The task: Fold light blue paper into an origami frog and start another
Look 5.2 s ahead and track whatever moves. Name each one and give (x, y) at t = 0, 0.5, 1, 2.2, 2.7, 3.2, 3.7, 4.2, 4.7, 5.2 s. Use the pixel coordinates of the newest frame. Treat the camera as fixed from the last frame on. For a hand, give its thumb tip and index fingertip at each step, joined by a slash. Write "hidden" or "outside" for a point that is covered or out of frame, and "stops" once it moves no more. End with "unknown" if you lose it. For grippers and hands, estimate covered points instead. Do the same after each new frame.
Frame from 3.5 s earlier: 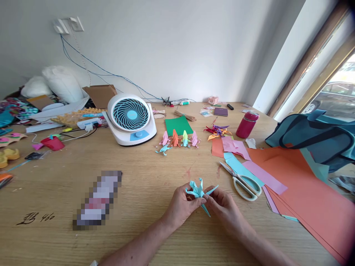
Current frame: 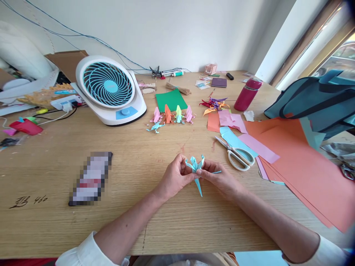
light blue origami frog: (195, 167) (203, 163) (201, 164) (204, 163) (203, 161) (203, 161) (203, 161) (201, 161) (199, 163) (197, 161)
left hand: (201, 175)/(185, 168) (195, 174)/(202, 174) (197, 175)/(202, 175) (197, 170)/(196, 173) (196, 166)/(192, 170) (198, 167)/(192, 169) (198, 168)/(196, 164) (198, 169)/(196, 163) (197, 172)/(196, 172) (198, 169)/(194, 169)
right hand: (196, 170)/(197, 175) (203, 162)/(203, 168) (202, 164)/(202, 169) (204, 164)/(202, 168) (202, 165)/(199, 168) (197, 171)/(203, 166) (199, 169)/(200, 165) (200, 166)/(201, 164) (196, 171)/(199, 169) (202, 164)/(200, 164)

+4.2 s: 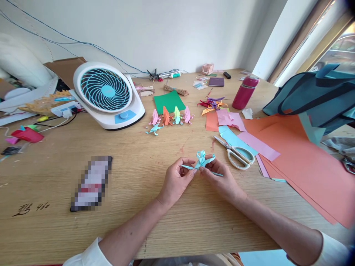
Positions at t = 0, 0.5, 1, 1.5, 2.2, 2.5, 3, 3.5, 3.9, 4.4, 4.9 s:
left hand: (198, 170)/(196, 164) (197, 173)/(195, 173) (197, 170)/(193, 170) (196, 170)/(195, 164) (199, 176)/(197, 174) (197, 175)/(197, 175) (196, 176)/(200, 176) (195, 172)/(197, 175) (197, 169)/(194, 173) (197, 168)/(191, 169) (198, 171)/(195, 168)
right hand: (199, 167)/(200, 165) (195, 172)/(198, 170) (201, 165)/(200, 164) (201, 164)/(202, 163) (199, 169)/(201, 173) (199, 168)/(203, 174) (199, 169)/(202, 175) (200, 167)/(201, 175) (198, 168)/(201, 173) (197, 173)/(200, 172) (196, 171)/(202, 177)

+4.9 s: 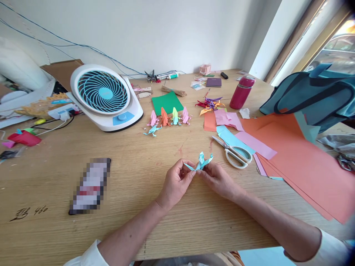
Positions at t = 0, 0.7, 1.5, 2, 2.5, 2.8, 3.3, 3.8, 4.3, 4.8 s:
light blue origami frog: (201, 163) (196, 162) (193, 164) (191, 167) (187, 165) (185, 162) (186, 166) (185, 164) (189, 172) (194, 167)
left hand: (196, 171)/(193, 168) (194, 167)/(191, 167) (195, 172)/(191, 173) (198, 174)/(192, 169) (195, 171)/(192, 172) (194, 168)/(190, 171) (194, 172)/(190, 173) (194, 171)/(188, 172) (198, 181)/(195, 180) (193, 167)/(194, 166)
right hand: (195, 171)/(201, 177) (197, 167)/(199, 171) (196, 170)/(198, 171) (195, 171)/(196, 171) (197, 170)/(196, 170) (196, 173)/(197, 173) (194, 167)/(197, 167) (199, 164)/(197, 166) (197, 170)/(192, 174) (199, 168)/(198, 167)

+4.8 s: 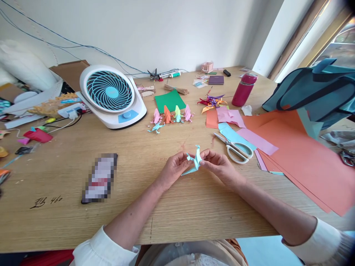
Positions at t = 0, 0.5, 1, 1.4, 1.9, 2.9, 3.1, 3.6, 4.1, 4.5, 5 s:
light blue origami frog: (196, 161) (191, 157) (191, 157) (194, 160) (189, 165) (186, 161) (186, 160) (187, 155) (186, 157) (188, 159) (187, 160)
left hand: (195, 161)/(196, 160) (195, 163)/(195, 162) (193, 163)/(191, 164) (195, 167)/(190, 157) (198, 170)/(191, 173) (194, 165)/(193, 168) (195, 166)/(195, 168) (191, 159)/(193, 169) (194, 164)/(191, 170) (194, 166)/(187, 173) (194, 166)/(191, 172)
right hand: (200, 161)/(200, 161) (201, 159)/(202, 156) (198, 160)/(199, 156) (197, 164)/(198, 162) (196, 167)/(196, 162) (197, 163)/(199, 167) (196, 163)/(199, 168) stops

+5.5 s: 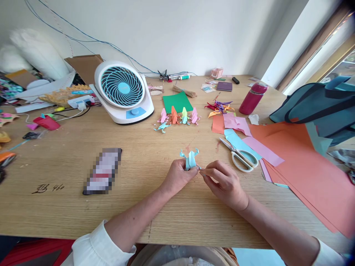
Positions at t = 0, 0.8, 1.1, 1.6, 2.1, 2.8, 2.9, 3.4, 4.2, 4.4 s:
right hand: (207, 174)/(200, 175) (204, 179)/(199, 179) (200, 174)/(202, 177) (200, 170)/(201, 173) (200, 170)/(202, 176) (202, 172)/(205, 178) (202, 171)/(204, 176) (203, 170)/(202, 174) (207, 175)/(198, 175) (205, 176)/(199, 177)

